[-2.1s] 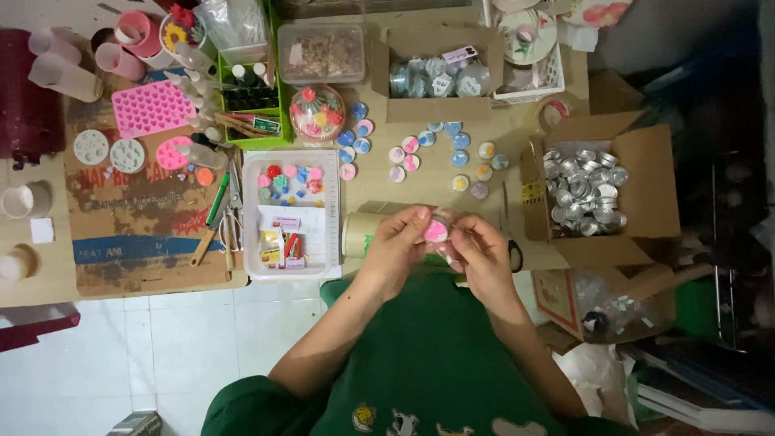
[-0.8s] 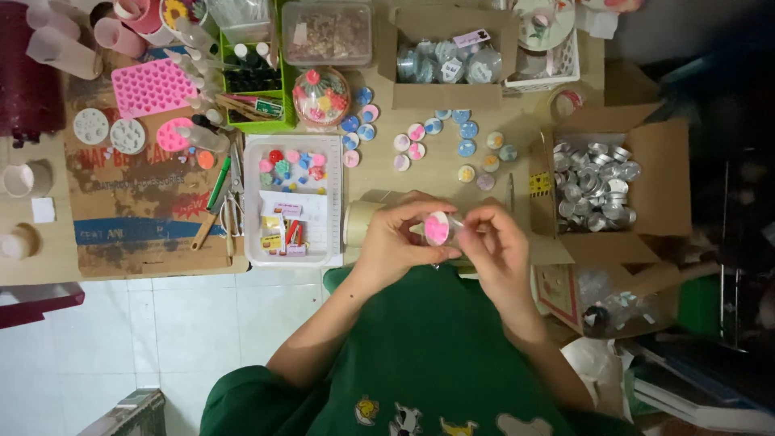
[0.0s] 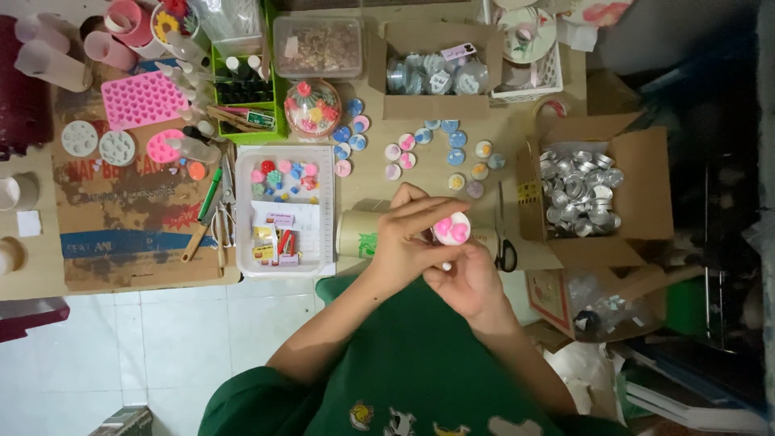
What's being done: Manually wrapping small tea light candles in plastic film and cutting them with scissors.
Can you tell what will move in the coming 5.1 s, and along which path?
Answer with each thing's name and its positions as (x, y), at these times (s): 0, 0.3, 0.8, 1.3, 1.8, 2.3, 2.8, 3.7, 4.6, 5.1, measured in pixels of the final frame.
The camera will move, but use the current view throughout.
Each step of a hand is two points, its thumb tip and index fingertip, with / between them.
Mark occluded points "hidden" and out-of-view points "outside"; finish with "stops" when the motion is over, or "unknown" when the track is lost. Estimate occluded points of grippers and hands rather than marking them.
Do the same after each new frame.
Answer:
pink and white tea light candle: (452, 228) (456, 226) (454, 232) (503, 221) (472, 221) (461, 237) (472, 246) (456, 238) (453, 235) (459, 239)
left hand: (474, 245)/(468, 203) (473, 252)/(474, 207) (461, 277)/(476, 181) (464, 232)/(468, 177) (454, 214)/(472, 206) (449, 230)/(462, 229) (461, 249)/(471, 237) (444, 224)/(464, 219) (444, 218)/(456, 221) (453, 224)/(467, 223)
right hand: (452, 243)/(453, 241) (440, 235)/(436, 234) (456, 251)/(472, 207) (481, 229)/(521, 209) (442, 239)/(489, 226) (467, 223)/(478, 223) (497, 214)/(493, 223) (491, 224)/(493, 221) (480, 230)/(476, 237) (466, 239)/(476, 242)

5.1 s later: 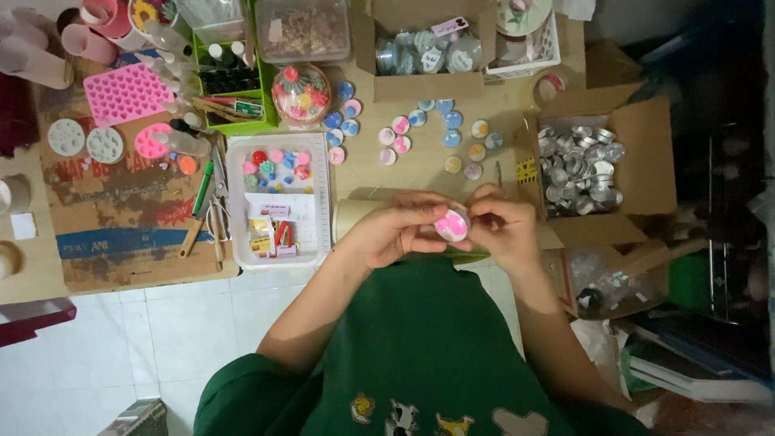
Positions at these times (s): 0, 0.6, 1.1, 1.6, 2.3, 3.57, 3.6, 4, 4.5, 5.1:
pink and white tea light candle: (451, 224) (442, 201) (442, 161) (427, 139) stops
pink and white tea light candle: (402, 144) (402, 144) (402, 144) (402, 144) (402, 144) (402, 144) (402, 144) (398, 141) (404, 180) (408, 195)
roll of plastic film: (414, 224) (414, 224) (414, 224) (414, 224) (418, 235) (395, 226) (395, 225) (394, 215) (392, 209) (398, 220)
left hand: (445, 208)/(460, 206) (436, 190)/(440, 185) (394, 172)/(399, 181) (326, 207)/(324, 198) (351, 201)/(340, 197) (403, 214)/(407, 211) (403, 213)/(407, 210) (400, 219)/(403, 219) (394, 218)/(400, 216) (401, 213)/(402, 210)
right hand: (461, 223)/(471, 225) (443, 222)/(455, 180) (434, 171)/(442, 151) (416, 154)/(429, 131) (460, 219)/(475, 216) (408, 207)/(411, 206) (408, 207)/(412, 206) (403, 155)/(407, 135) (406, 196)/(411, 169) (419, 191)/(415, 182)

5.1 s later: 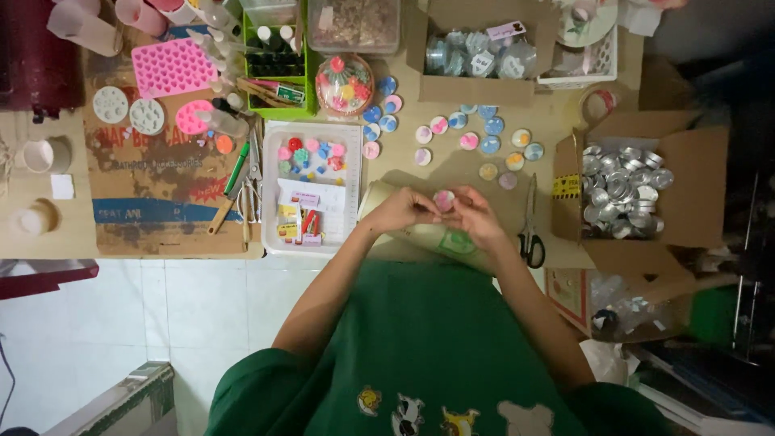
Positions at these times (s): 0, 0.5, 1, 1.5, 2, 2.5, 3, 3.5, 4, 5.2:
pink and white tea light candle: (443, 201) (435, 207) (434, 213) (438, 224) (443, 230) (440, 228) (444, 216) (444, 200) (443, 191) (436, 199)
roll of plastic film: (432, 226) (428, 231) (427, 228) (444, 236) (454, 240) (456, 236) stops
black-handled scissors: (530, 233) (530, 233) (530, 233) (530, 233) (530, 233) (530, 233) (533, 243) (527, 321) (471, 251) (463, 241)
left hand: (436, 220)/(438, 217) (443, 200)/(445, 195) (446, 197)/(446, 191) (445, 206)/(440, 199) (447, 208)/(447, 201) (440, 216)/(440, 214) (448, 201)/(445, 206) (448, 188)/(449, 189) (443, 179)/(444, 184) (438, 186)/(441, 186)
right hand: (455, 199)/(451, 188) (446, 209)/(441, 196) (448, 217)/(443, 199) (430, 230)/(436, 209) (435, 239)/(442, 219) (439, 234)/(460, 212) (521, 265)/(538, 263) (529, 333)/(519, 336) (490, 249)/(453, 271) (468, 262)/(485, 247)

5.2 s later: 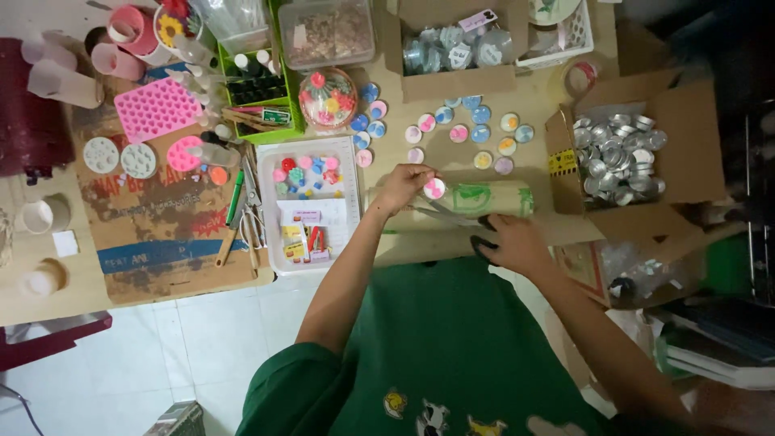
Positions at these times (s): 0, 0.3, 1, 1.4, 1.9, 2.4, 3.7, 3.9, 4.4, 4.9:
pink and white tea light candle: (434, 188) (435, 184) (438, 166) (472, 176) (508, 191) (516, 194) (526, 210) (515, 212) (532, 215) (528, 217)
black-handled scissors: (466, 223) (468, 224) (541, 238) (550, 212) (701, 231) stops
left hand: (434, 175)/(437, 175) (435, 171)/(439, 172) (429, 154)/(431, 154) (458, 162)/(467, 163) (491, 170)/(502, 171) (507, 174)/(516, 172) (541, 237)/(544, 196) (540, 244)/(529, 193) (544, 221)/(549, 194) (544, 223)/(542, 197)
right hand: (476, 245)/(490, 228) (473, 239)/(486, 231) (526, 250)/(540, 252) (527, 229)/(538, 223) (539, 181)/(537, 181) (538, 183)/(533, 189) (543, 200)/(541, 186) (546, 202)/(553, 195) (555, 223)/(561, 219) (575, 220)/(579, 217)

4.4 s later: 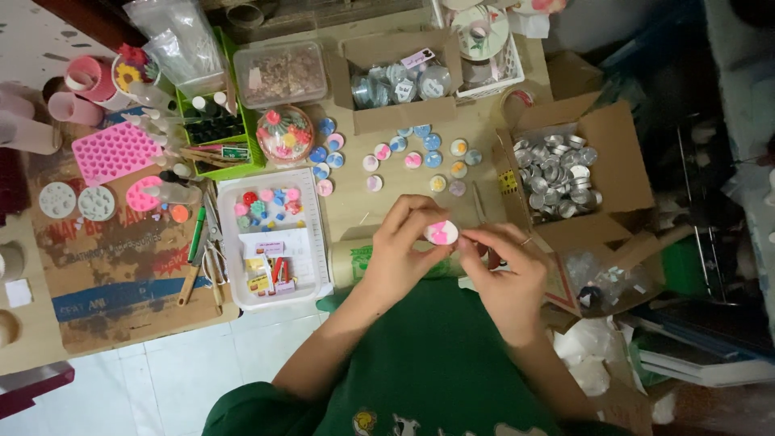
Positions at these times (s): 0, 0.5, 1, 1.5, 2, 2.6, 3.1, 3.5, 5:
pink and white tea light candle: (442, 233) (438, 234) (449, 236) (440, 237) (444, 241) (454, 243) (466, 252) (465, 253) (458, 271)
left hand: (456, 238)/(450, 212) (454, 238)/(444, 215) (450, 236)/(451, 222) (460, 249)/(446, 216) (467, 258)/(452, 218) (465, 257)/(470, 226) (461, 290)/(477, 192) (458, 279)/(466, 185) (448, 283)/(462, 233)
right hand: (463, 237)/(463, 232) (484, 234)/(484, 231) (466, 237)/(467, 235) (473, 235)/(471, 231) (473, 223)/(469, 225) (449, 250)/(445, 244) (460, 267)/(470, 231) (456, 268)/(469, 236) (461, 239)/(464, 245)

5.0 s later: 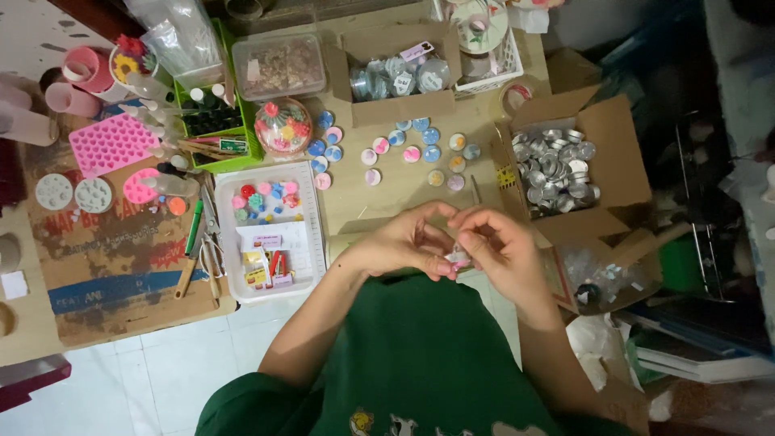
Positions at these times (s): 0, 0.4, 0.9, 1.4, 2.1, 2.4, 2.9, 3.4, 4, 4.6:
pink and white tea light candle: (458, 260) (453, 267) (430, 228) (411, 205) (407, 174) stops
roll of plastic film: (409, 254) (409, 254) (409, 254) (409, 254) (399, 251) (400, 255) (395, 251) (386, 246) (384, 255) (367, 254)
left hand: (447, 273)/(461, 223) (448, 267)/(456, 226) (428, 216)/(434, 219) (404, 194)/(407, 205) (327, 248)/(318, 243) (334, 245)/(318, 239) (321, 224)/(313, 222) (321, 233)/(306, 216) (325, 234)/(322, 221) (420, 238)/(420, 230)
right hand: (461, 229)/(464, 235) (455, 260)/(462, 229) (458, 237)/(461, 209) (406, 223)/(415, 200) (449, 207)/(457, 195) (473, 242)/(483, 244) (425, 243)/(422, 233) (416, 230)/(415, 232) (418, 227)/(421, 227) (422, 235)/(423, 234)

